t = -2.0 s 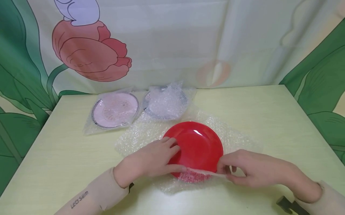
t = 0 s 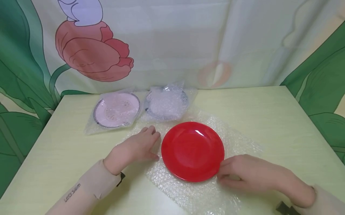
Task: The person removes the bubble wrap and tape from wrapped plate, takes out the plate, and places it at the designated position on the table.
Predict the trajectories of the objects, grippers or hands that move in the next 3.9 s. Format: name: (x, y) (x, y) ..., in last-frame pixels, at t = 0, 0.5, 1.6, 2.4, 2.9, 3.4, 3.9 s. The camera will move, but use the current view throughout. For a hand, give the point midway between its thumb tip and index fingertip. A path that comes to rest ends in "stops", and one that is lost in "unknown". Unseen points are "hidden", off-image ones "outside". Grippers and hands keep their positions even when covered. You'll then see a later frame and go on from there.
red plate: (193, 151) (193, 151) (193, 151) (201, 145) (218, 129) (234, 116) (247, 108)
right hand: (211, 176) (211, 139) (207, 135) (214, 130) (231, 121) (245, 114) (257, 111)

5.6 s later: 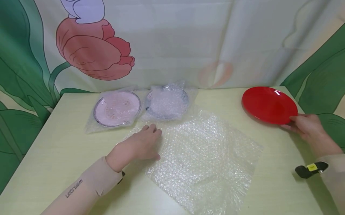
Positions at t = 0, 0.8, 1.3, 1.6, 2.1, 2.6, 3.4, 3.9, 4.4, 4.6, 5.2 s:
large clear bubble wrap sheet: (195, 159) (195, 159) (195, 159) (195, 159) (195, 159) (195, 159) (194, 163) (193, 168) (193, 170) (193, 169) (192, 166)
left hand: (157, 142) (157, 143) (156, 143) (156, 143) (156, 144) (157, 144) (160, 144) (163, 146) (160, 150) (159, 152) (157, 147)
right hand: (271, 115) (277, 112) (241, 119) (223, 130) (213, 144) (213, 145) (215, 147) (216, 149) (215, 149) (214, 149) (205, 133)

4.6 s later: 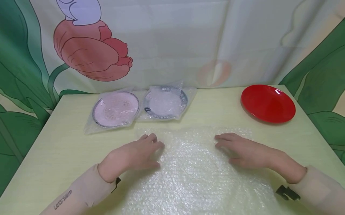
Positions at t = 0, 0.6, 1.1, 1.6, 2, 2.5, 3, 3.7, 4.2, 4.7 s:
white plate with blue lettered rim: (165, 103) (165, 103) (165, 103) (165, 103) (165, 103) (166, 102) (171, 101) (188, 106) (196, 117) (197, 130)
small folded bubble wrap sheet: (168, 101) (168, 101) (168, 101) (168, 101) (168, 101) (168, 101) (173, 99) (189, 105) (198, 115) (198, 130)
left hand: (158, 152) (155, 148) (155, 147) (156, 147) (156, 146) (155, 147) (155, 147) (155, 147) (155, 144) (155, 142)
right hand: (213, 149) (204, 133) (192, 112) (186, 105) (178, 107) (177, 105) (183, 104) (201, 110) (209, 116) (211, 124)

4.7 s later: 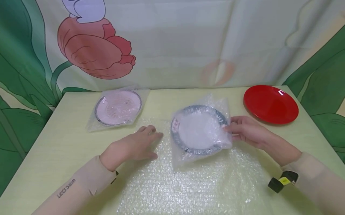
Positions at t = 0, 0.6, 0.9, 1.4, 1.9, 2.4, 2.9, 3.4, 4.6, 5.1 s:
white plate with blue lettered rim: (199, 130) (198, 148) (195, 153) stops
small folded bubble wrap sheet: (201, 130) (198, 149) (197, 155) stops
left hand: (157, 141) (157, 141) (157, 140) (157, 140) (158, 142) (166, 133) (194, 148) (202, 147) (203, 148) (187, 155)
right hand: (213, 124) (211, 132) (208, 134) (207, 133) (212, 135) (211, 145) (210, 147) (210, 148) (214, 146) (214, 153)

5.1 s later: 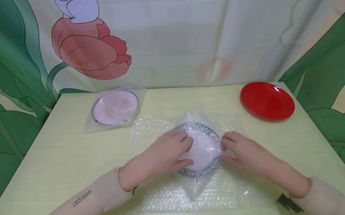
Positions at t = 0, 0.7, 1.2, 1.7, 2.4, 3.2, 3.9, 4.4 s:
left hand: (185, 154) (183, 181) (182, 179) (183, 176) (186, 177) stops

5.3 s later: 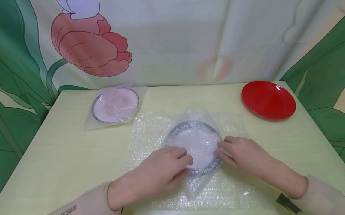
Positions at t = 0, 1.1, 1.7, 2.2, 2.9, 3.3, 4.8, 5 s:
small folded bubble wrap sheet: (195, 149) (194, 149) (193, 147) (191, 146) (188, 145) stops
left hand: (183, 161) (177, 136) (170, 127) (160, 122) (152, 124) (161, 132) (170, 141) (171, 141)

